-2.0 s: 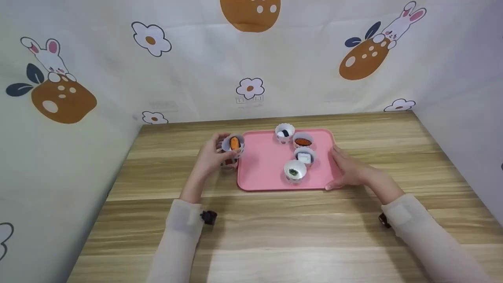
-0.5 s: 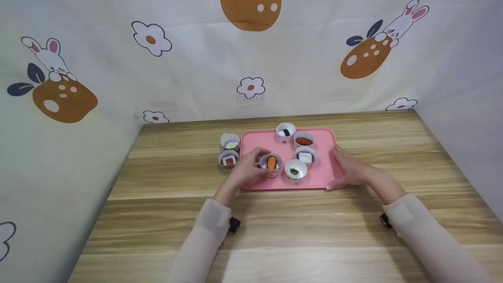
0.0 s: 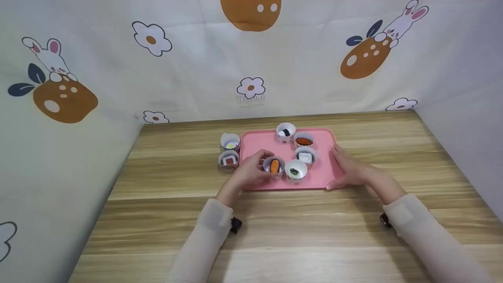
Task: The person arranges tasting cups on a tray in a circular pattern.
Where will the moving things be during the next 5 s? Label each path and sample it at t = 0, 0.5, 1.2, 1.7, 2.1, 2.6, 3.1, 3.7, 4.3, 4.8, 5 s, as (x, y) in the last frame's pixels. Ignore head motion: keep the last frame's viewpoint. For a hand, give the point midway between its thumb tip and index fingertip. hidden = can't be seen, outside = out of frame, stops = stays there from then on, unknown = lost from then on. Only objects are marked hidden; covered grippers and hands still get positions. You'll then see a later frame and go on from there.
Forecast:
left hand: (272, 168) (269, 166) (257, 157) (241, 151) (228, 151) (215, 154) (217, 159) (222, 161) stops

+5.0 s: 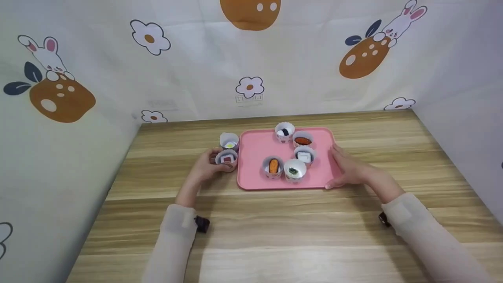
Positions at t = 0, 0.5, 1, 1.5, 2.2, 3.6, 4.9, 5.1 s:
paper cup with red-and-white sushi roll: (226, 159) (226, 157) (230, 154) (236, 153) (249, 150) (260, 154) stops
left hand: (223, 160) (222, 159) (226, 156) (234, 155) (246, 152) (256, 156) (247, 149) (241, 143)

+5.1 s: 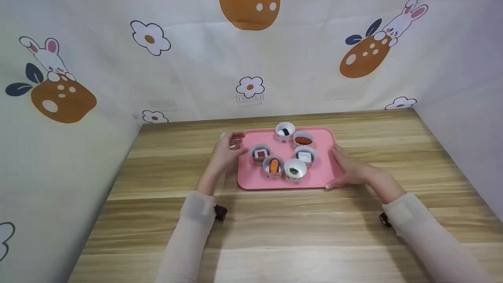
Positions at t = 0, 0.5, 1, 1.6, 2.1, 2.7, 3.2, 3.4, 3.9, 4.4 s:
paper cup with yellow sushi: (229, 141) (229, 141) (229, 141) (229, 141) (229, 142) (229, 142) (229, 142) (229, 141) (236, 135) (249, 131)
left hand: (242, 143) (224, 133) (214, 135) (218, 143) (223, 145) (225, 145) (225, 144) (225, 142) (233, 138) (246, 134)

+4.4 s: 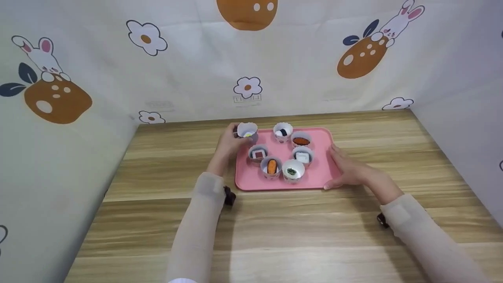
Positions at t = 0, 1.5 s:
paper cup with yellow sushi: (247, 132) (265, 139)

